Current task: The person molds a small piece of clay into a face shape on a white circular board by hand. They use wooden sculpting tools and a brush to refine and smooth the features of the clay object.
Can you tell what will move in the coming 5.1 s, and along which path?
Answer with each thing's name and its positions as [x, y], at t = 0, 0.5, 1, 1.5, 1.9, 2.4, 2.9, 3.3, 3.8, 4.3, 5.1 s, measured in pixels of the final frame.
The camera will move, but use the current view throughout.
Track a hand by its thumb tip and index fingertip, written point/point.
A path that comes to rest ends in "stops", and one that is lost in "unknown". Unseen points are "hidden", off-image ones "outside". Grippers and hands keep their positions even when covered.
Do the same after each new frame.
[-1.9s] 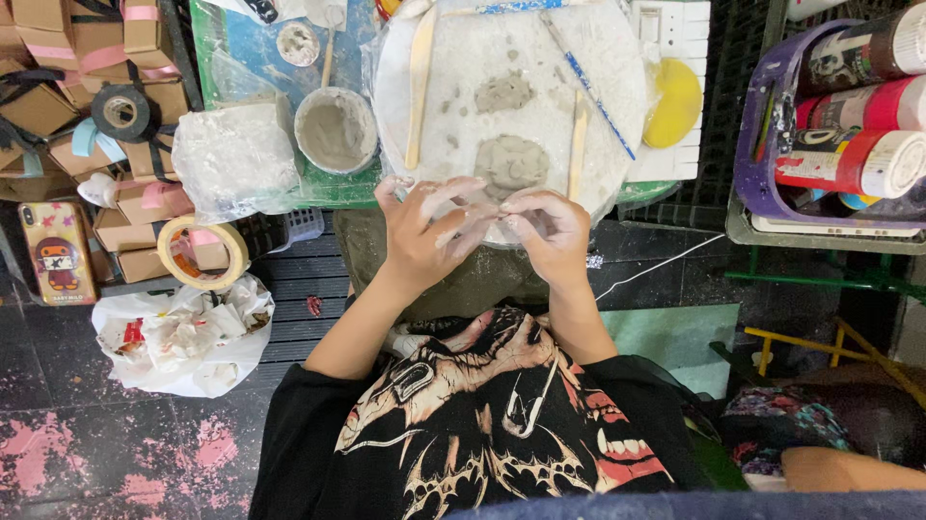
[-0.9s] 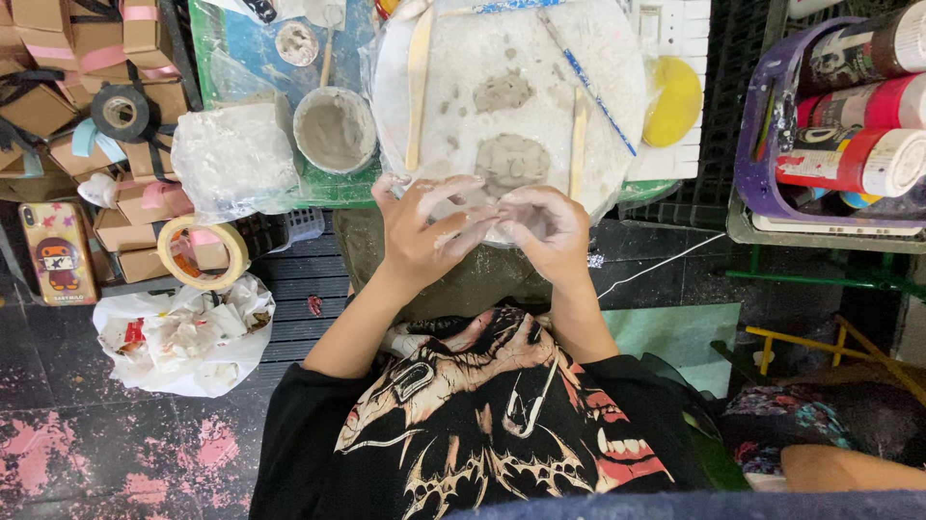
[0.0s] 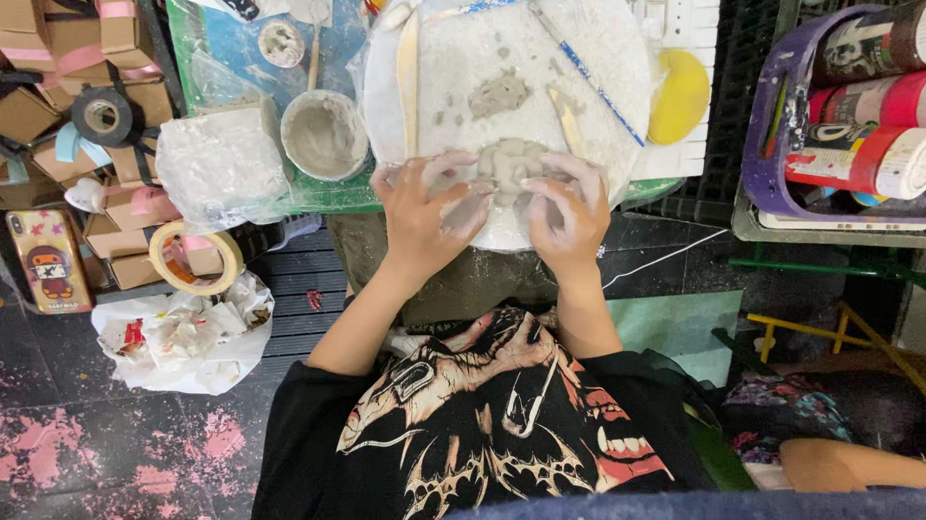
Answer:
small piece of gray clay: [495, 189] [495, 188] [496, 186] [499, 206] [498, 233] [516, 240] [507, 242] stops
wooden sculpting knife: [570, 130] [572, 160] stops
left hand: [482, 202]/[476, 193] [483, 197]/[476, 189] [482, 202]/[477, 188] [484, 222]/[479, 210] [490, 238]/[493, 223] [493, 249]/[498, 226] [499, 249]/[503, 235] [497, 248]/[497, 237] [497, 240]/[488, 239] [495, 244]/[488, 240] [492, 247]/[493, 236]
right hand: [539, 192]/[531, 180] [524, 200]/[509, 186] [510, 197]/[510, 184] [502, 209]/[507, 199] [505, 235]/[509, 219] [516, 240]/[526, 232] [517, 237]/[518, 235] [512, 242]/[513, 238] [511, 244]/[514, 239] [507, 242]/[512, 237] [512, 241]/[512, 230]

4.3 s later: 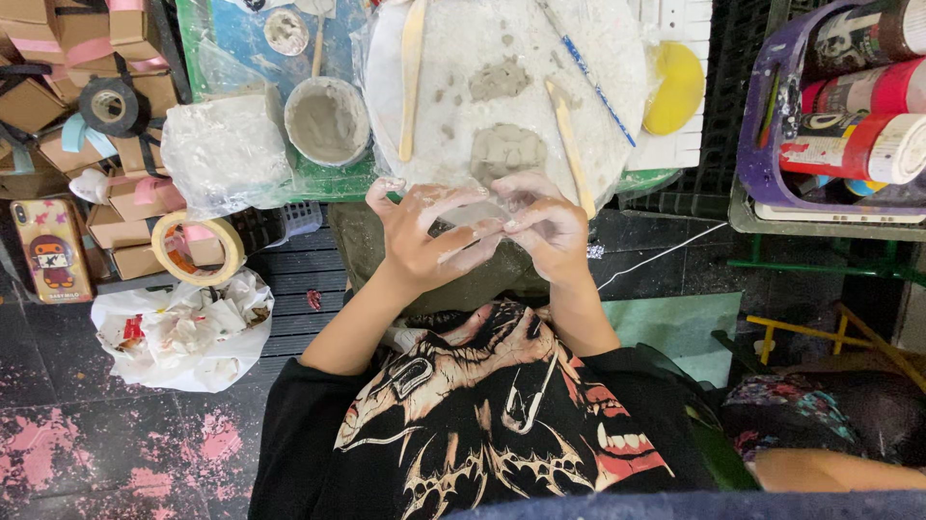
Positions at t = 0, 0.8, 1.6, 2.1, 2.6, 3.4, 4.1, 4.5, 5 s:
small piece of gray clay: [505, 228] [504, 224] [495, 210] [501, 212] [500, 210] [528, 195] [518, 199] stops
left hand: [494, 232]/[488, 227] [492, 235]/[492, 223] [482, 223]/[485, 208] [482, 224]/[485, 213] [483, 220]/[478, 206] [451, 111]/[456, 84] [501, 203]/[487, 198] [506, 208]/[490, 211] [501, 211]/[489, 213]
right hand: [507, 231]/[512, 227] [511, 229]/[512, 219] [503, 214]/[509, 199] [507, 214]/[515, 200] [505, 214]/[512, 201] [526, 198]/[534, 190] [522, 203]/[529, 194] stops

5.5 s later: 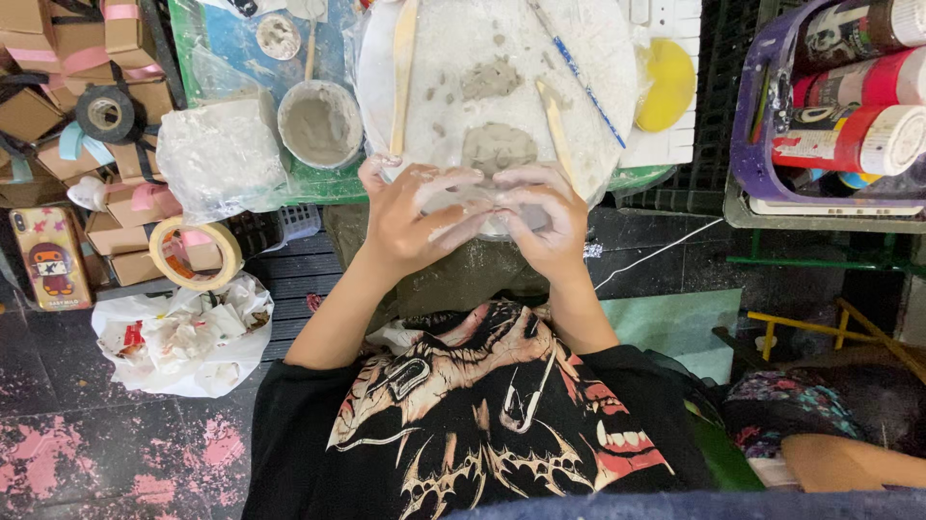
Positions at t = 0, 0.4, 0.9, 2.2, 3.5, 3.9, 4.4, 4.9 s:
small piece of gray clay: [499, 207] [468, 179] [475, 172] hidden hidden hidden hidden hidden
left hand: [483, 211]/[477, 204] [458, 194]/[452, 179] [462, 188]/[459, 173] stops
right hand: [506, 206]/[510, 195] [517, 176]/[516, 167] [506, 192]/[488, 172] [510, 180]/[506, 164] [569, 178]/[579, 164] [566, 175]/[574, 164] [531, 174]/[535, 167] [493, 186]/[489, 172]

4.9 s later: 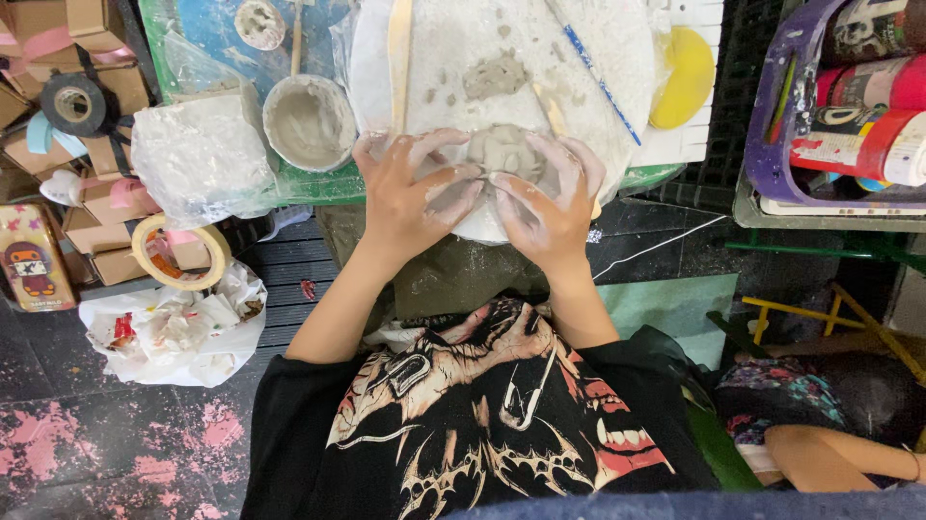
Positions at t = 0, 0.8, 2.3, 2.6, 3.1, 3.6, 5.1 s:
wooden sculpting knife: [556, 120] [556, 120] [556, 120] [563, 145] [575, 152] [577, 151] [594, 95]
left hand: [472, 187]/[470, 174] [471, 175]/[470, 164] [464, 192]/[457, 177] [464, 194]/[465, 180] [475, 198]/[463, 189] [488, 198]/[475, 194] [439, 182]/[429, 185]
right hand: [503, 190]/[500, 177] [516, 187]/[503, 167] [533, 183]/[534, 167] [583, 217]/[598, 180] [618, 207]/[633, 185] [624, 226]/[631, 199] [595, 135]/[618, 108]

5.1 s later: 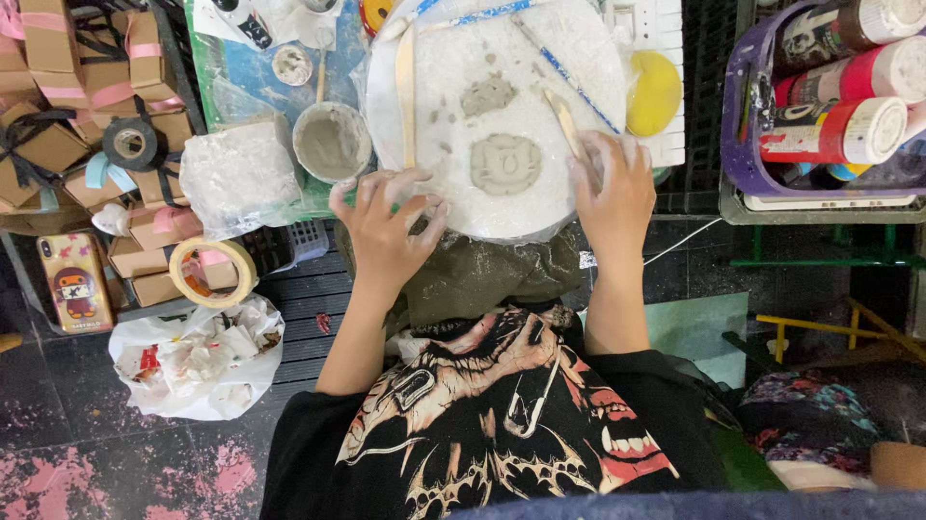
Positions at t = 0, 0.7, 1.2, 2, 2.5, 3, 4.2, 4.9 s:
blue-handled sculpting tool with pale tips: [485, 14] [485, 14] [595, 245] [565, 260] [573, 262] [570, 258] stops
wooden sculpting knife: [569, 127] [590, 176] stops
left hand: [438, 202]/[429, 203] [427, 72]/[420, 50] [489, 214]/[481, 195] [491, 218]/[481, 208] [488, 193]/[477, 185] [478, 159]/[467, 140] [483, 210]/[480, 199] [484, 211]/[483, 199]
right hand: [573, 161]/[590, 138] [565, 164]/[561, 142] [547, 227]/[565, 226] [521, 238]/[543, 239] [526, 248]/[549, 245] [527, 232]/[542, 236] stops

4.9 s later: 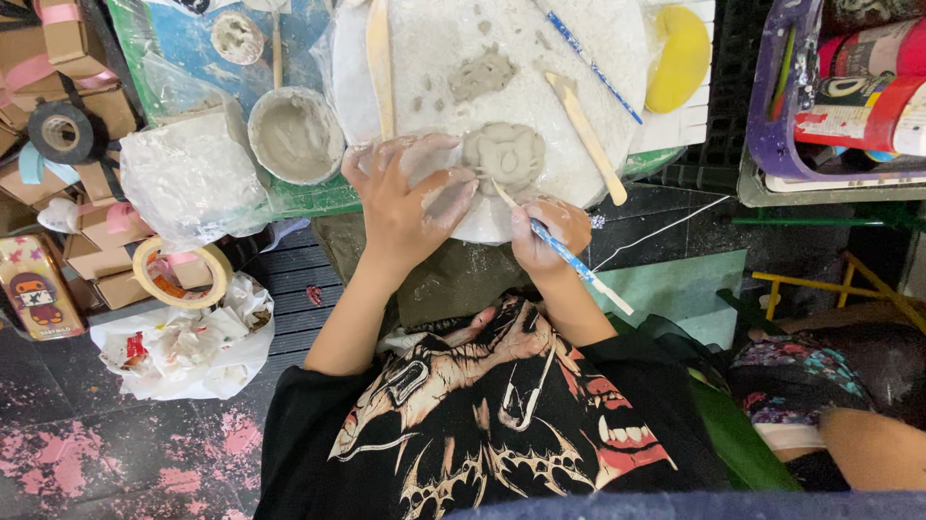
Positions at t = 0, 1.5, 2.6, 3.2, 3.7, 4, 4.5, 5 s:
blue-handled sculpting tool with pale tips: [561, 250] [569, 240] [568, 238] [590, 162] [557, 132] stops
thin blue paintbrush: [586, 55] [586, 55] [586, 55] [590, 52] [672, 97] [805, 174] [608, 124] [571, 89]
right hand: [513, 203]/[531, 206] [520, 198]/[535, 198] [522, 197]/[535, 195] [599, 124]/[597, 105] [644, 82]/[657, 73] [775, 143]/[753, 131] [655, 91]/[628, 106] [630, 24]/[604, 59]

